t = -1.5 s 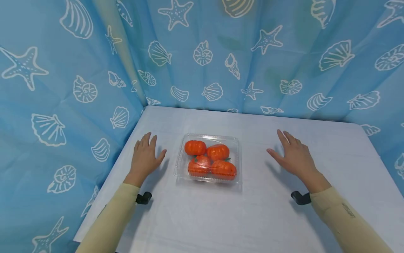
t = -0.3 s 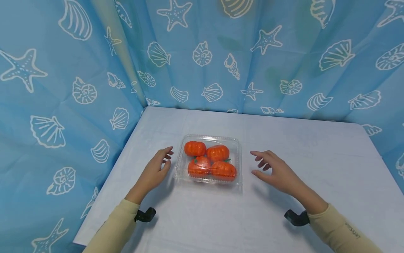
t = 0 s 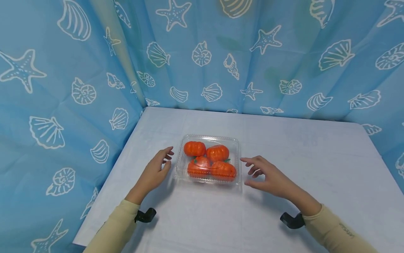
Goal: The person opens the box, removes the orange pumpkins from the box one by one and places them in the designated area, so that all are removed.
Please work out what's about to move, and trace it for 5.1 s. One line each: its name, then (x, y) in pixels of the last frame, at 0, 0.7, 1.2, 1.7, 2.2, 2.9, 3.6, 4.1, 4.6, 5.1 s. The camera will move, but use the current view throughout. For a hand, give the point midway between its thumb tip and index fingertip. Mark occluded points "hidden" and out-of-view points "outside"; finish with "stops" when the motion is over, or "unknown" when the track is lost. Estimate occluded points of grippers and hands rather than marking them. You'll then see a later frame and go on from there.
left hand: (177, 153) (181, 155) (188, 162) (188, 160) stops
right hand: (244, 169) (238, 168) (237, 166) (236, 166) (235, 168) stops

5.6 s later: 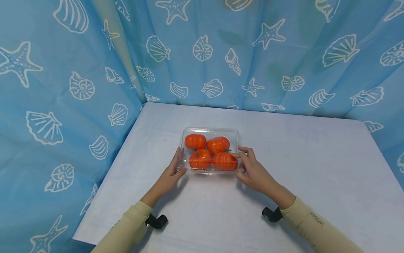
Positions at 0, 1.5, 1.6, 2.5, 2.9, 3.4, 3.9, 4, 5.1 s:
clear plastic clamshell box: (210, 152) (209, 154) (208, 154) (209, 152) (209, 150) (209, 149) (210, 147) (210, 146) (210, 143)
right hand: (237, 162) (240, 160) (241, 158) (245, 138) (245, 130) (244, 125) (245, 116) (245, 114) (246, 106)

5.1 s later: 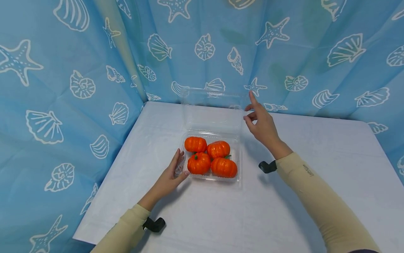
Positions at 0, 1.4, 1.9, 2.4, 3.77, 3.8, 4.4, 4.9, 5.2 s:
right hand: (248, 106) (243, 122) (243, 126) (242, 128) (241, 138) (241, 138) (236, 154) (229, 164) (227, 167)

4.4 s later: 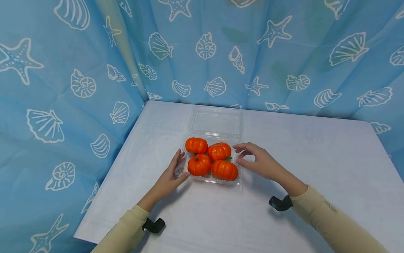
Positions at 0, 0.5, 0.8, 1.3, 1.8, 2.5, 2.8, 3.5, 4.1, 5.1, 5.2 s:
right hand: (237, 154) (230, 163) (228, 167) stops

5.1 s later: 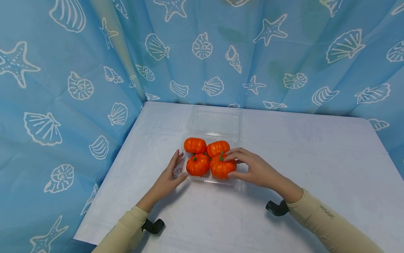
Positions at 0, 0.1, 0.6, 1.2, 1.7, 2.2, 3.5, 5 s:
small orange pumpkin: (223, 167) (224, 166) (227, 163) (234, 158) (241, 153) (250, 148) (262, 144) (263, 144)
right hand: (228, 168) (228, 168) (232, 165) (239, 160) (246, 155) (255, 150) (267, 147) (260, 147)

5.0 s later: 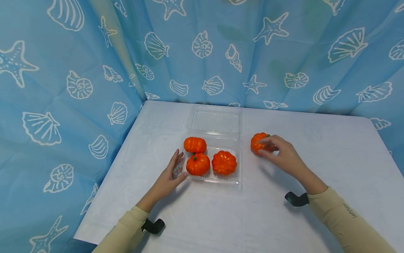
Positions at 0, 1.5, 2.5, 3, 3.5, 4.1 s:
small orange pumpkin: (224, 163) (222, 166) (223, 169) (223, 170) (222, 172) (221, 173)
right hand: (260, 147) (225, 156) (224, 164) stops

